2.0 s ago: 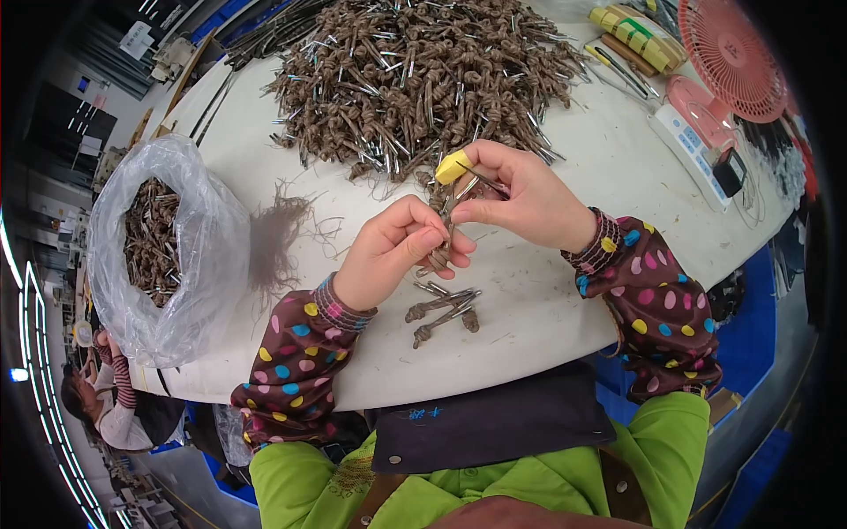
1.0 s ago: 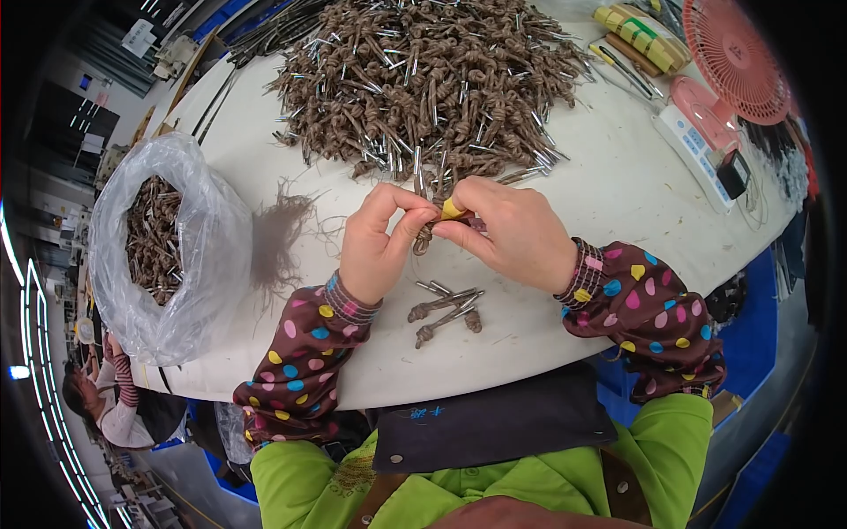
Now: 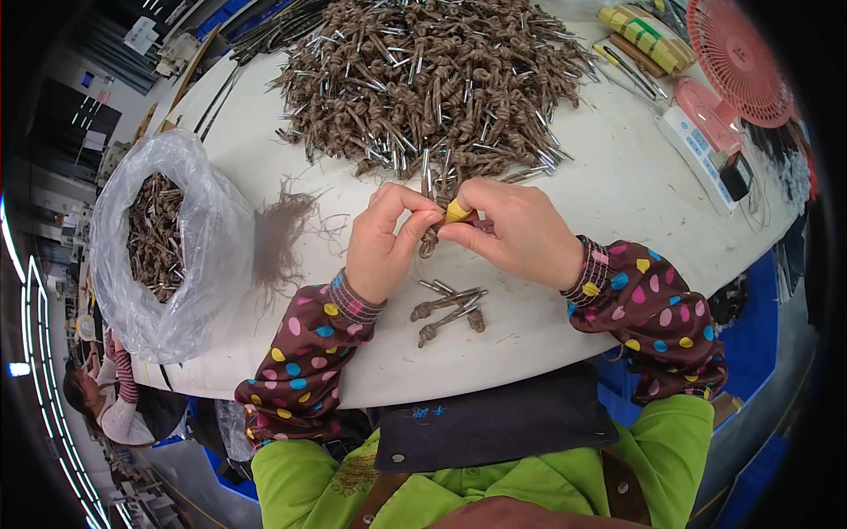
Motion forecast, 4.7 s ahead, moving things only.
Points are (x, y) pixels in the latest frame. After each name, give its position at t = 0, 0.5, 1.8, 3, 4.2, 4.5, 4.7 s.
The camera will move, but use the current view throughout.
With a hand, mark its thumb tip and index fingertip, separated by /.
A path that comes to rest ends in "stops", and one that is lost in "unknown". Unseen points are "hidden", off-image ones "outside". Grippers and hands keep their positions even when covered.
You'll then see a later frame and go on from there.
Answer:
small thread snips: (474, 224) (487, 167) (505, 161) (478, 216) (500, 168) (467, 239) (481, 209)
knotted brown cord with metal tips: (430, 222) (440, 235) (455, 215) (441, 203) (458, 203) (445, 282) (448, 297)
left hand: (433, 214)/(429, 212) (439, 225)/(437, 229) (430, 222)/(436, 215) (430, 212)/(435, 207) (352, 250)/(362, 232) (424, 214)/(412, 201) (437, 209)/(421, 193)
right hand: (447, 234)/(467, 218) (449, 195)/(453, 175) (480, 192)/(462, 162) (455, 228)/(472, 215) (469, 190)/(477, 178) (451, 267)/(454, 244) (467, 231)/(462, 203)

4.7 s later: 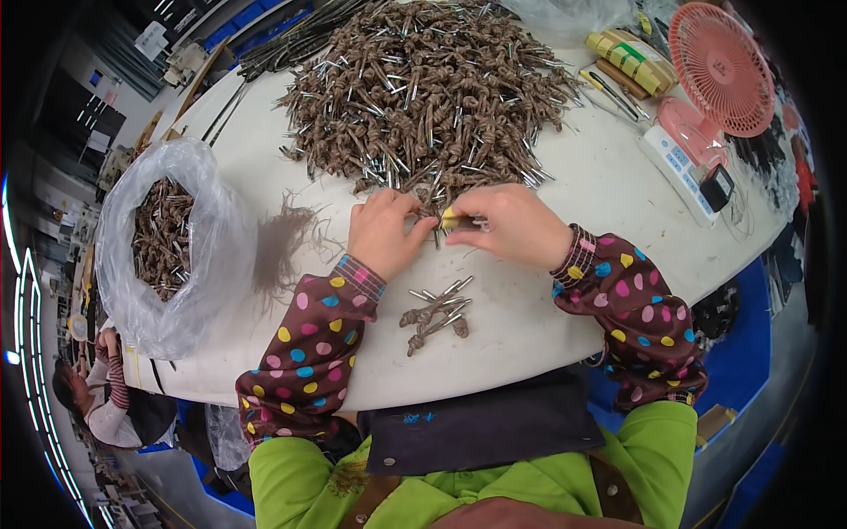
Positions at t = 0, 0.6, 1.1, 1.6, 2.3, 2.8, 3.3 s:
small thread snips: (468, 224) (492, 179) (486, 186) (468, 191) (446, 209) (478, 202) (473, 191)
knotted brown cord with metal tips: (431, 216) (447, 197) (440, 200) (439, 209) (442, 220) (443, 212) (437, 214)
left hand: (429, 225)/(415, 210) (398, 209)/(396, 174) (395, 199)/(399, 191) (403, 206)/(400, 198) (419, 216)/(413, 209) (413, 203)/(412, 184) (407, 204)/(406, 197)
right hand: (455, 244)/(451, 218) (462, 196)/(459, 192) (453, 200)/(447, 196) (451, 201)/(469, 180) (448, 221)/(464, 204) (448, 217)/(452, 209) (445, 210)/(443, 210)

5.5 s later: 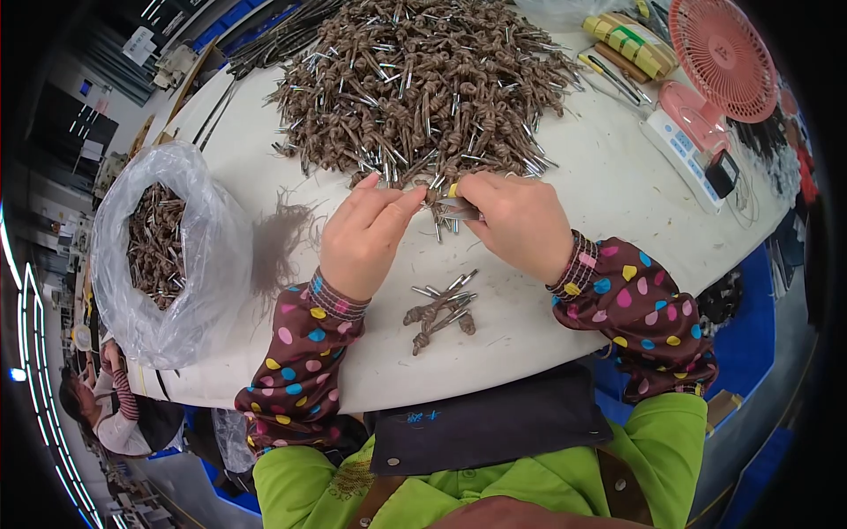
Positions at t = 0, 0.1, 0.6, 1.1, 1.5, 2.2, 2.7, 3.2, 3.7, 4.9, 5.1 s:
small thread snips: (459, 209) (465, 206) (468, 203) (471, 213) (463, 220) (478, 204) (479, 204) (479, 185) (466, 215) (481, 178) (493, 169)
knotted brown cord with metal tips: (443, 206) (444, 207) (442, 220) (456, 237) (453, 244) (445, 216) (447, 233) (443, 220) (432, 214) (451, 218) (462, 212)
left hand: (409, 206)/(420, 188) (405, 202)/(414, 189) (403, 203)/(408, 198) (418, 224)/(429, 213) (423, 228)/(433, 218) (429, 219)/(426, 189) (428, 234)/(434, 226) (432, 229)/(434, 229) (422, 216)/(423, 209) (425, 217)/(426, 211) (393, 195)/(394, 179)
right hand: (471, 212)/(472, 196) (467, 213)/(471, 199) (451, 213)/(466, 189) (452, 227)/(474, 209) (454, 236)/(468, 212) (462, 220)/(474, 206) (467, 228)/(473, 206) (457, 213)/(466, 159) (450, 227)/(469, 211) (449, 208)/(451, 197) (459, 204)/(458, 189)

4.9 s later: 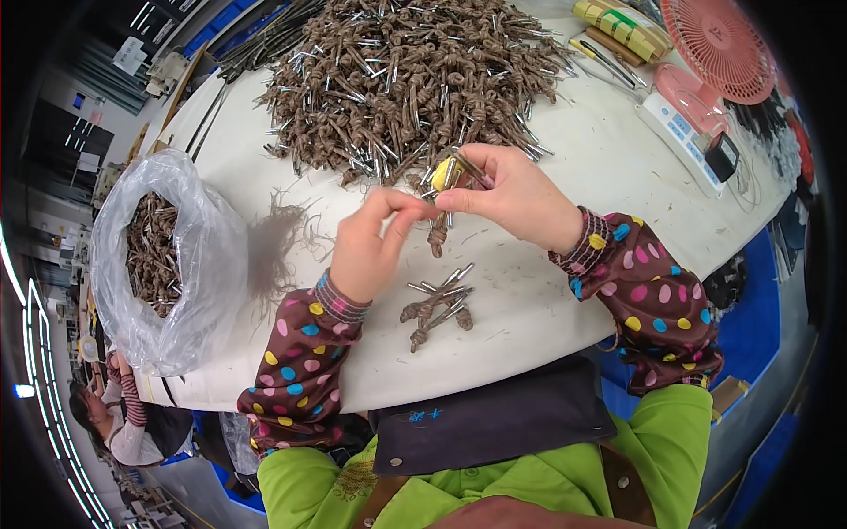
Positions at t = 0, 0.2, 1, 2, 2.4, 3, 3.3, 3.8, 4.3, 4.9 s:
small thread snips: (472, 169) (485, 160) (474, 173) (468, 215) (460, 227) (463, 219) (465, 192) (468, 188) (456, 188) (456, 193)
knotted brown cord with metal tips: (442, 212) (452, 206) (443, 217) (427, 210) (429, 246) (445, 329) stops
knotted brown cord with metal tips: hidden hidden hidden hidden hidden (418, 187) (419, 204) (429, 192) (432, 201) (421, 208)
left hand: (418, 211)/(418, 205) (385, 191)/(385, 174) (429, 229)/(434, 224) (420, 216)/(421, 210) (406, 236)/(411, 233) (407, 194)/(409, 176) (388, 212)/(386, 191) (378, 200)/(382, 186) (389, 205)/(394, 196) (408, 218)/(411, 212)
right hand: (441, 202)/(443, 190) (451, 197)/(450, 181) (448, 208)/(430, 175) (440, 230)/(458, 212) (446, 244)/(447, 214) (449, 241)/(451, 223) (445, 206)/(441, 180) (440, 204)/(440, 185) (437, 203)/(457, 170) (443, 215)/(457, 208)

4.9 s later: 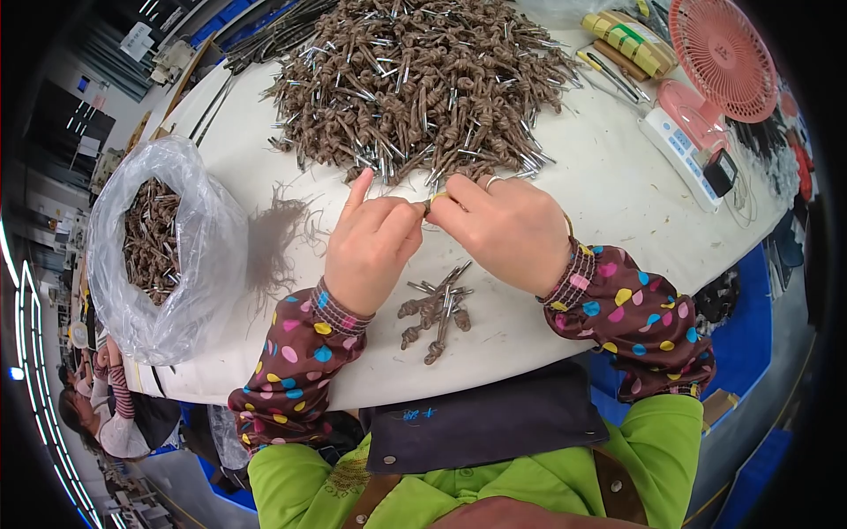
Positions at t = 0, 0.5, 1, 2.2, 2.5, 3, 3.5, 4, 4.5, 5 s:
small thread snips: (459, 196) (458, 200) (469, 201) (446, 226) (459, 219) (458, 208) (466, 211) (471, 195) (453, 211) (471, 203)
knotted brown cord with metal tips: (425, 209) (434, 197) (433, 213) (440, 245) (444, 245) (431, 253) (422, 225) (424, 196) (429, 207) (424, 217)
left hand: (410, 218)/(414, 212) (392, 202)/(391, 191) (408, 218)/(410, 202) (424, 228)/(416, 223) (417, 225)/(411, 221) (409, 219)/(398, 214) (401, 244)/(409, 221) (409, 229)/(401, 191) (405, 217)/(412, 197) (361, 185)/(377, 196)
right hand: (446, 217)/(460, 210) (446, 216)/(452, 201) (439, 221)/(441, 226) (440, 241)/(457, 218) (441, 237)/(458, 212) (439, 227)/(462, 207) (447, 228)/(459, 198) (449, 204)/(458, 189) (436, 219)/(462, 210) (441, 215)/(450, 220)

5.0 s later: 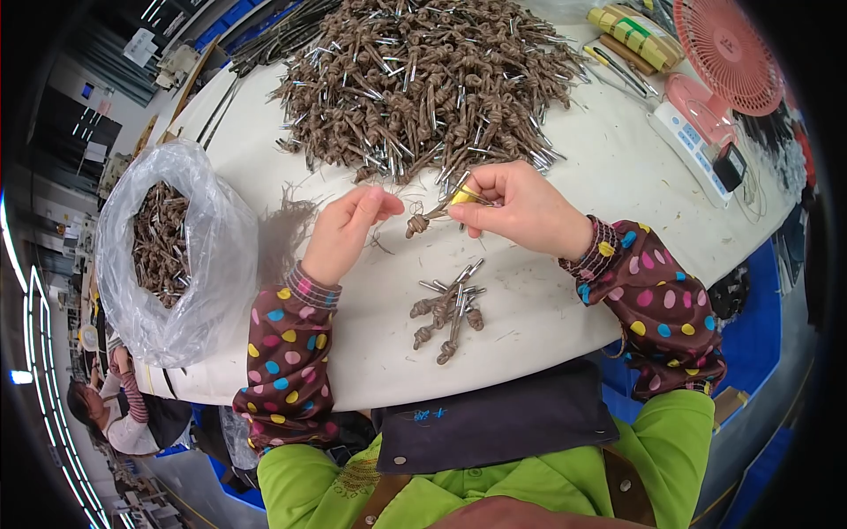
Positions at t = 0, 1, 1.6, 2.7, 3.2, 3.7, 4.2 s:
small thread snips: (482, 200) (473, 212) (467, 224) (468, 231) (469, 214) (482, 173) (468, 203)
knotted brown cord with metal tips: (434, 214) (425, 236) (423, 230) (430, 240) (430, 240) (441, 185) (437, 198)
left hand: (371, 184)/(386, 194) (420, 228)/(424, 234) (423, 225)/(420, 222) (436, 234)/(429, 231) (432, 232)/(428, 241) (439, 245)/(443, 234) (400, 199)/(414, 170)
right hand: (452, 212)/(461, 217) (456, 231)/(462, 205) (440, 239)/(462, 222) (441, 252)/(460, 235) (443, 234)/(435, 203) (458, 191)/(467, 173) (457, 206)/(466, 188)

